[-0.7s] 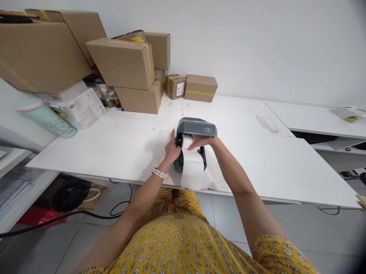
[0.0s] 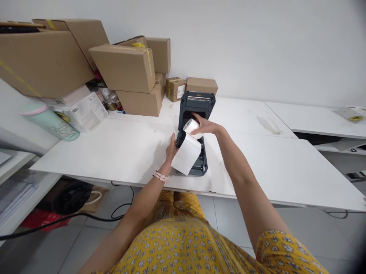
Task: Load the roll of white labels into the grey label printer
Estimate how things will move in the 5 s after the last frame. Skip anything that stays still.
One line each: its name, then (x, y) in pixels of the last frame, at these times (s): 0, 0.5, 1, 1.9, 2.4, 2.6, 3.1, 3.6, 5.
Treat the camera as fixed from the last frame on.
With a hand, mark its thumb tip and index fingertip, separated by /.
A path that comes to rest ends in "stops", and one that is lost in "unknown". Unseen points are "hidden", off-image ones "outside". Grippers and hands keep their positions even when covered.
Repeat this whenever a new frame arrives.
large roll of white labels: (193, 129) (223, 143) (214, 147) stops
small roll of white labels: (233, 162) (233, 162) (233, 162) (190, 145) (188, 150) (187, 149) (188, 150) stops
right hand: (190, 134)/(191, 112) (225, 154)/(216, 136) (227, 151)/(222, 137) (191, 146)/(186, 140) (187, 151)/(183, 147) (189, 163)/(182, 158) (188, 173)/(182, 163) (190, 173)/(185, 165) (213, 85)/(206, 88)

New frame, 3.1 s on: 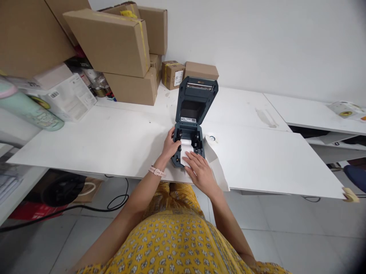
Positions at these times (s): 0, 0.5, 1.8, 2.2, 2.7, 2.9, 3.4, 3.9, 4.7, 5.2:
grey label printer: (191, 126) (191, 126) (190, 126) (190, 127) (190, 142) (190, 143) (190, 142) (190, 143) (190, 143) (194, 139)
left hand: (179, 142)/(176, 127) (182, 141)/(176, 126) (187, 174)/(191, 158) (191, 166)/(195, 165) (189, 176)/(188, 178) (190, 175)/(189, 170) (189, 173)/(186, 156) (187, 166)/(187, 179) (170, 157)/(170, 165) (167, 134)/(175, 128)
right hand: (186, 167)/(180, 158) (188, 167)/(183, 160) (218, 70)/(208, 74) (217, 79)/(207, 83) (204, 152)/(196, 143) (199, 157)/(208, 141) (199, 156)/(209, 145) (203, 156)/(195, 147) (187, 155)/(189, 152) (217, 146)/(215, 131)

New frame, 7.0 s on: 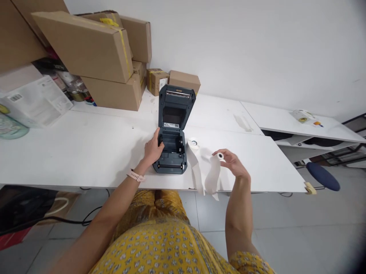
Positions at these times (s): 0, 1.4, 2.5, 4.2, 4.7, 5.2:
grey label printer: (173, 132) (173, 132) (173, 132) (173, 132) (173, 133) (172, 148)
large roll of white labels: (193, 146) (174, 140) (171, 145) stops
small roll of white labels: (219, 158) (209, 158) stops
left hand: (162, 143)/(159, 128) (161, 143)/(158, 129) (160, 142)/(163, 132) (169, 157)/(157, 139) (169, 174)/(152, 157) (162, 174)/(154, 156)
right hand: (218, 162)/(217, 155) (173, 149)/(171, 134) (164, 151)/(160, 138) (166, 184)/(161, 169) (202, 85)/(188, 87) (181, 158)/(183, 144)

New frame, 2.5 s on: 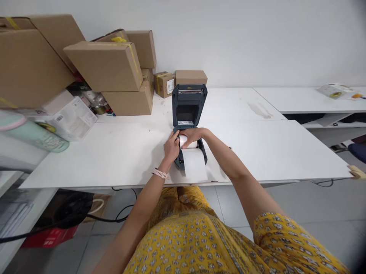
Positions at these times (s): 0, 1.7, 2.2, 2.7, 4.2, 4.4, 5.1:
grey label printer: (188, 128) (188, 128) (188, 129) (190, 144) stops
left hand: (177, 139)/(179, 130) (189, 152)/(174, 137) (190, 169)/(172, 154) (185, 168)/(173, 153) (195, 177)/(186, 186) (191, 176)/(186, 187) (175, 155)/(174, 147)
right hand: (183, 148)/(176, 136) (190, 177)/(183, 163) (214, 78)/(199, 82) (201, 151)/(200, 138) (202, 153)/(207, 142) (195, 156)/(193, 150) (208, 156)/(205, 144)

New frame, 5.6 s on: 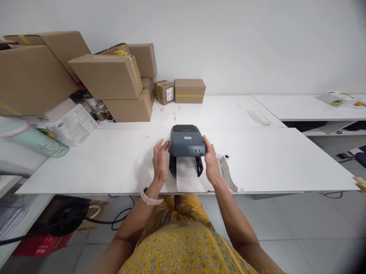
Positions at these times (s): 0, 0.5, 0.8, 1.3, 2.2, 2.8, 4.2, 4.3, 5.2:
grey label printer: (186, 148) (184, 136) stops
large roll of white labels: (184, 148) (184, 148) (184, 148) (185, 146) (211, 145) stops
small roll of white labels: (226, 158) (226, 158) (226, 158) (226, 158) (226, 158) (188, 145) (182, 153) stops
left hand: (162, 149)/(163, 140) (174, 153)/(171, 142) (174, 153)/(172, 146) stops
right hand: (206, 151)/(202, 135) (193, 97)/(200, 82) (181, 146)/(178, 133) (188, 156)/(176, 134) (238, 147)/(232, 139) (193, 151)/(186, 143) (185, 179)/(180, 167) (185, 181)/(180, 167) (187, 187)/(181, 171)

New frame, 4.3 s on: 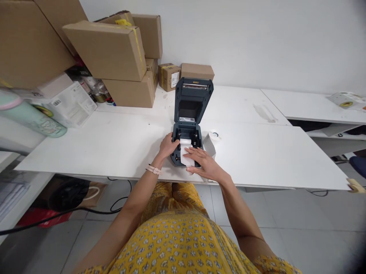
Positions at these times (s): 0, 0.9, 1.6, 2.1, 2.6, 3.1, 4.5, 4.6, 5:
grey label printer: (189, 125) (189, 125) (189, 125) (189, 125) (189, 128) (188, 142) stops
left hand: (177, 141)/(177, 135) (180, 140)/(176, 133) (180, 141)/(177, 134) (189, 155)/(171, 137) (189, 163)/(165, 146) (177, 149)/(168, 140) (191, 172)/(190, 181) (182, 169)/(182, 175) (170, 145)/(173, 138)
right hand: (186, 170)/(182, 156) (188, 176)/(183, 160) (191, 167)/(184, 163) (202, 161)/(194, 151) (219, 94)/(206, 93) (197, 150)/(206, 140) (194, 154)/(190, 149) (192, 154)/(189, 149) (206, 150)/(203, 139)

